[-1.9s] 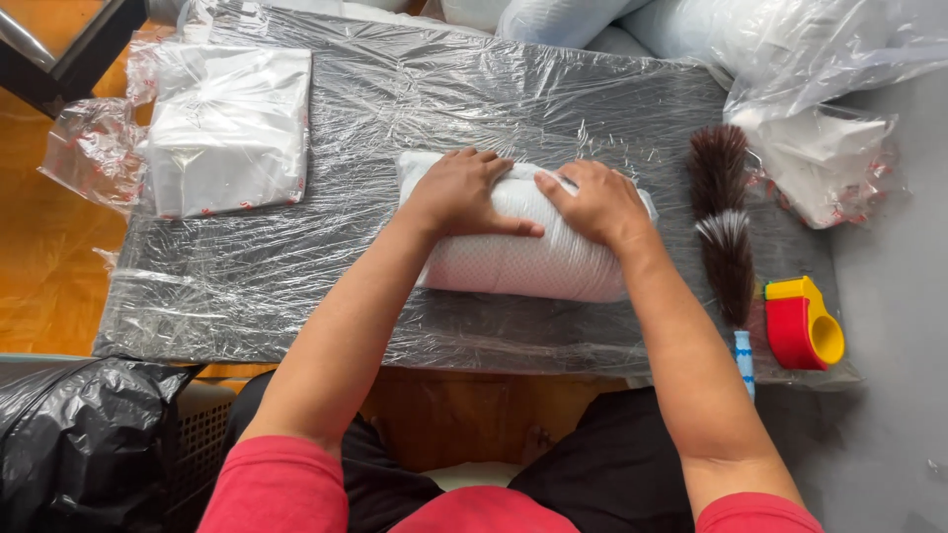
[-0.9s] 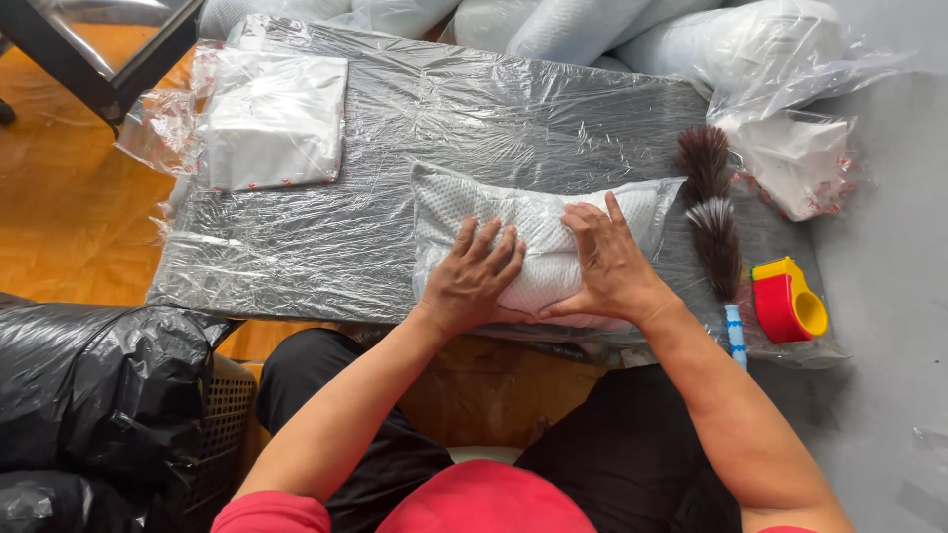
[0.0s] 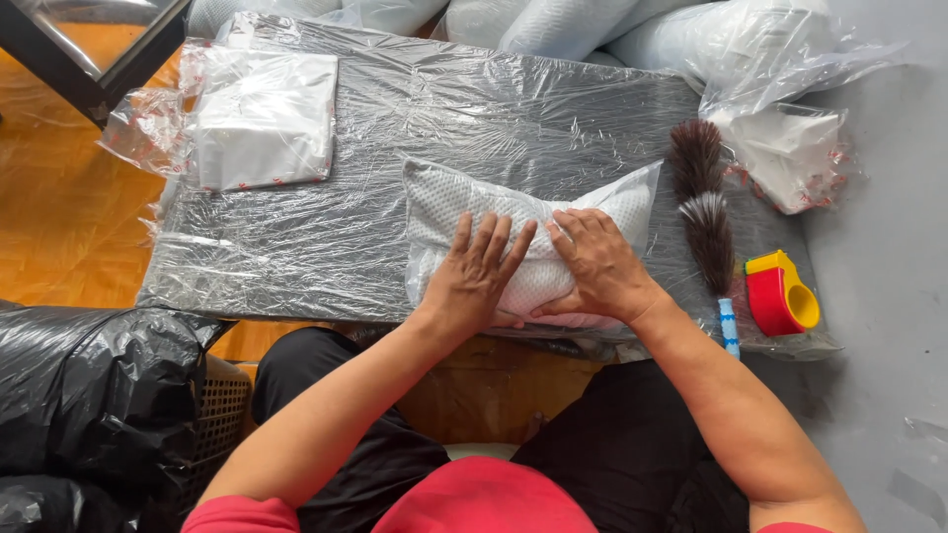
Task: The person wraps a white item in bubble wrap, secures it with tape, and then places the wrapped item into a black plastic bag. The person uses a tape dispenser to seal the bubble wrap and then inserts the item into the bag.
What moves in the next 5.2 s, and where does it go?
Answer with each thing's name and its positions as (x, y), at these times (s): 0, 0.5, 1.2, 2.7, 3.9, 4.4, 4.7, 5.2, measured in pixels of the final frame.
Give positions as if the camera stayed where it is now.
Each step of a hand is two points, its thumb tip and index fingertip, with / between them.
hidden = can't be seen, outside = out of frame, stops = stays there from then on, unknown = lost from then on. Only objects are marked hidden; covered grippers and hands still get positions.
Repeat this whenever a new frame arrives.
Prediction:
white plastic-wrapped pillow bundle: (530, 252) (532, 252) (537, 231) (538, 232) (546, 240) (543, 238) (543, 241) (541, 246)
red and yellow tape dispenser: (779, 295) (779, 295) (779, 295) (779, 295) (779, 295) (779, 281) (778, 284) (833, 208)
left hand: (515, 329)/(530, 226) (508, 332)/(528, 218) (518, 302)/(527, 205) (532, 292)/(536, 206) (533, 284)/(543, 237) (530, 281)/(543, 243) (524, 280)/(540, 246) (516, 272)/(538, 250)
right hand: (540, 316)/(546, 228) (536, 318)/(547, 236) (528, 297)/(554, 222) (562, 293)/(587, 213) (572, 281)/(610, 218) (766, 283)/(815, 280) (756, 300)/(779, 307) (899, 183)/(847, 205)

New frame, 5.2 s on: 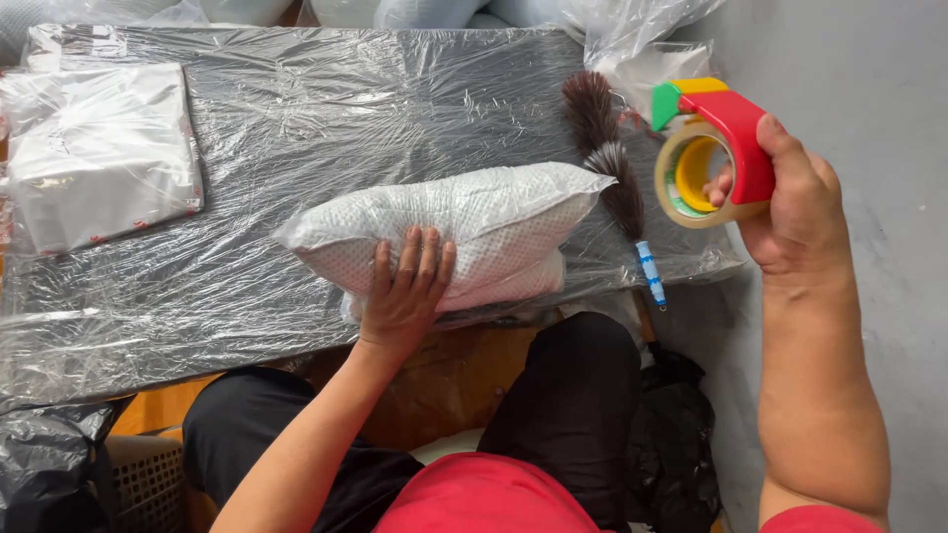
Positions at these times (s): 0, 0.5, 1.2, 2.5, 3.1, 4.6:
white plastic-wrapped pillow bundle: (452, 240) (423, 252) (420, 255) (441, 215) (447, 234) (442, 235)
red and yellow tape dispenser: (711, 152) (516, 170) (452, 212) (467, 343) (485, 383) (545, 382)
left hand: (433, 273)/(449, 245) (425, 278)/(441, 246) (421, 279)/(434, 243) (439, 263)/(427, 202) (444, 266)/(437, 226) (465, 312)/(433, 225)
right hand: (762, 118)/(723, 145) (542, 111)/(523, 136) (436, 171)/(444, 195) (462, 359)/(460, 360) (492, 394)/(482, 398) (559, 384)/(553, 378)

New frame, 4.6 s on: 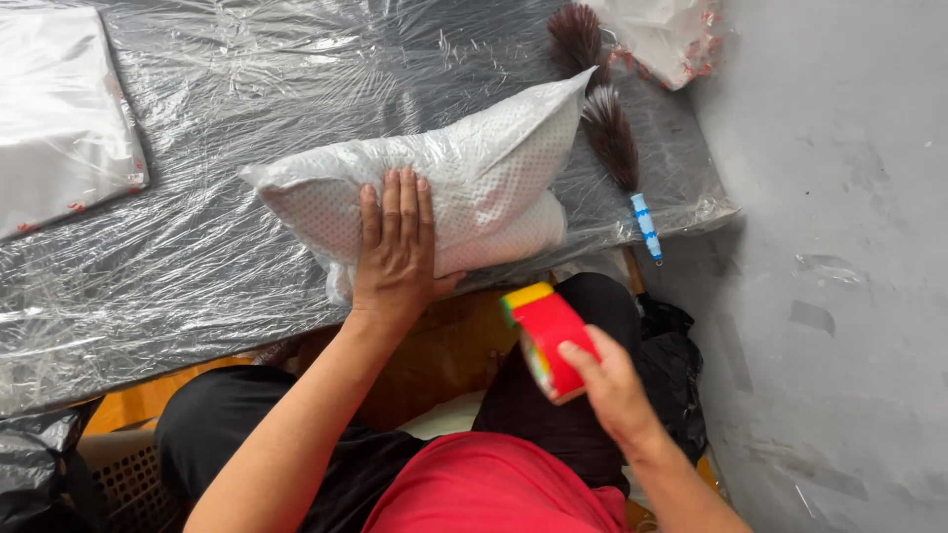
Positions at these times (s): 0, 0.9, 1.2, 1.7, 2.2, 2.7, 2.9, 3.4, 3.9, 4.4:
white plastic-wrapped pillow bundle: (432, 192) (444, 196) (444, 195) (442, 200) (444, 197) (440, 181) (445, 185) (442, 178) (446, 197) (444, 218)
red and yellow tape dispenser: (550, 342) (686, 164) (694, 174) stops
left hand: (462, 276)/(422, 181) (467, 273)/(426, 185) (460, 278)/(429, 184) (460, 281)/(427, 190) (459, 280)/(425, 180) (458, 271)/(418, 156) (467, 171)/(418, 102) (513, 169)/(454, 118) (507, 208)/(465, 118) (435, 291)/(448, 288)
right hand: (565, 345)/(558, 339) (664, 185)/(691, 180) (619, 133)/(620, 99) (400, 180)/(422, 138) (454, 164)/(463, 95) (450, 268)/(469, 187) (452, 266)/(473, 189) (448, 261)/(473, 183) (524, 129)/(540, 61) (542, 163)/(554, 105)

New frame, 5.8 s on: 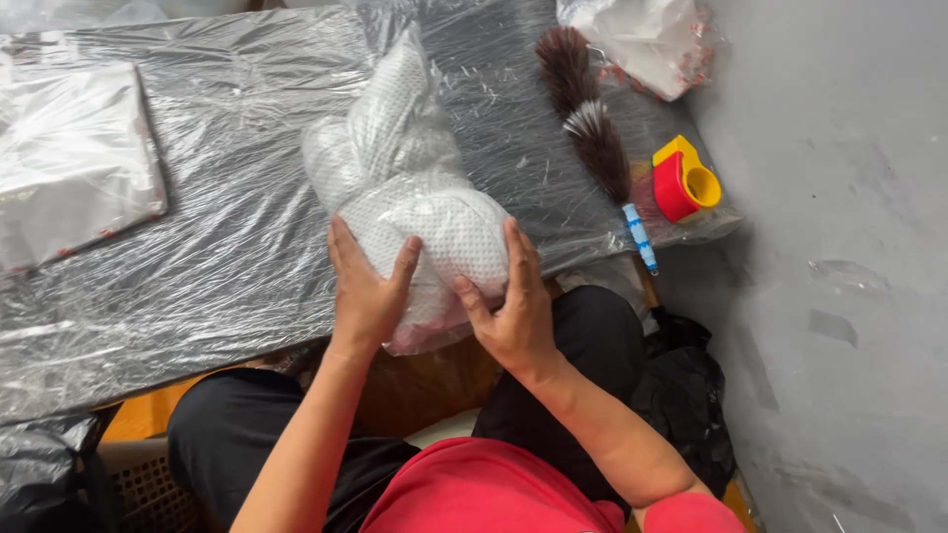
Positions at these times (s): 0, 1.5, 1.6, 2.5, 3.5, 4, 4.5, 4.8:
white plastic-wrapped pillow bundle: (407, 200) hidden hidden (440, 223) (189, 409) stops
black plastic bag: hidden (668, 399) (668, 394) (834, 256) (331, 117) (256, 21) (247, 94) (298, 85)
right hand: (457, 281)/(509, 221) (660, 425)/(686, 461) (668, 424)/(694, 459) (712, 289)/(718, 291) (372, 154)/(402, 88) (330, 118)/(329, 100) (355, 133)/(326, 117) (362, 147)/(325, 122)

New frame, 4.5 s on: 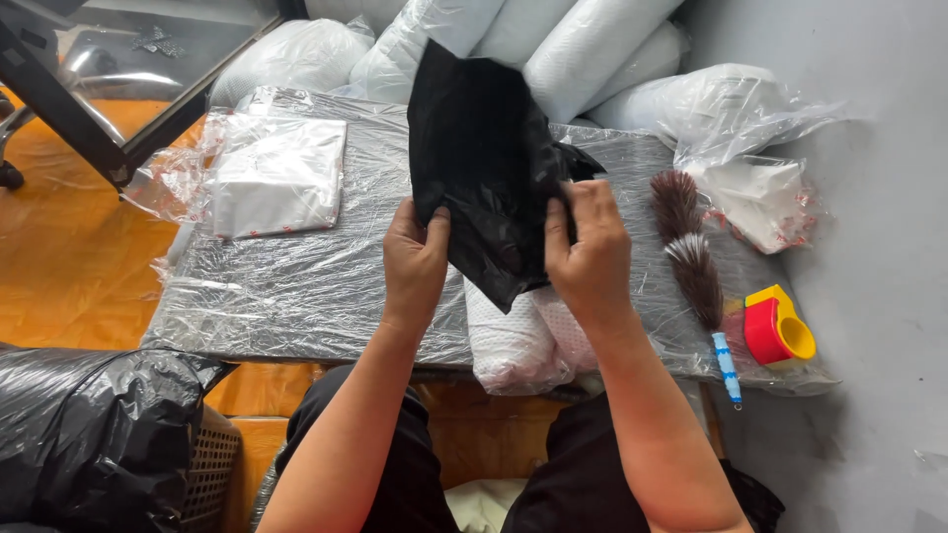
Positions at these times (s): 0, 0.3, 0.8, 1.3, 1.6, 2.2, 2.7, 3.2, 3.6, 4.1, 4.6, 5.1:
white plastic-wrapped pillow bundle: (526, 308) (526, 308) (526, 308) (526, 308) (526, 308) (526, 308) (526, 308) (540, 268) (567, 277) (586, 278) (633, 279) (542, 378)
black plastic bag: (486, 166) (541, 168) (511, 192) (507, 161) (505, 201) (505, 168) (484, 172) (403, 175) (422, 177) (461, 193) (448, 191) (445, 183)
left hand: (442, 209)/(445, 209) (452, 216)/(390, 188) (404, 197)/(405, 183) (411, 240)/(373, 199) (407, 228)/(407, 209) (427, 216)/(414, 173) (405, 200)/(403, 181) (385, 192)/(378, 177) (378, 189)/(372, 178) (394, 195)/(389, 193) (402, 208)/(396, 197) (415, 210)/(409, 196)
right hand: (556, 208)/(540, 192) (564, 218)/(550, 195) (546, 233)/(566, 186) (620, 218)/(639, 178) (598, 225)/(596, 188) (606, 203)/(600, 185) (550, 246)/(604, 190) (503, 307)/(565, 229) (573, 276)/(611, 265) (610, 260)/(620, 260) (697, 285)/(670, 293) (630, 377)/(568, 323)

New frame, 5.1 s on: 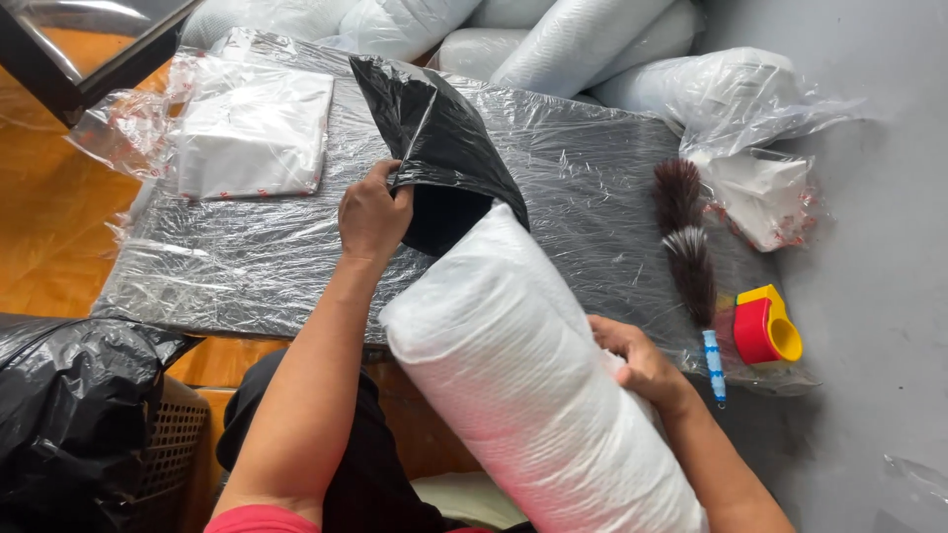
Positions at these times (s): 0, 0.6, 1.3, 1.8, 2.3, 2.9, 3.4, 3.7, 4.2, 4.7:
white plastic-wrapped pillow bundle: (541, 385) (513, 335) (506, 315) (514, 276) (541, 234) (570, 252) (617, 261) (580, 262) (542, 281) (570, 314)
black plastic bag: (441, 155) (445, 145) (447, 120) (483, 76) (537, 65) (580, 88) (609, 96) (602, 97) (596, 102) (633, 113)
left hand: (406, 183)/(401, 168) (411, 208)/(407, 180) (406, 190)/(413, 175) (409, 178)/(405, 176) (420, 141)/(426, 119) (458, 174)/(461, 135) (483, 186)/(479, 143) (477, 180)/(469, 141) (454, 194)/(449, 147) (477, 231)/(474, 216)
right hand: (627, 381)/(563, 316) (582, 311)/(559, 270) (569, 299)/(567, 253) (554, 298)/(584, 234) (536, 282)/(607, 218) (573, 255)/(630, 235) (587, 205)/(590, 204) (575, 224)/(576, 224) (553, 235)/(550, 236) (573, 268)/(564, 260)

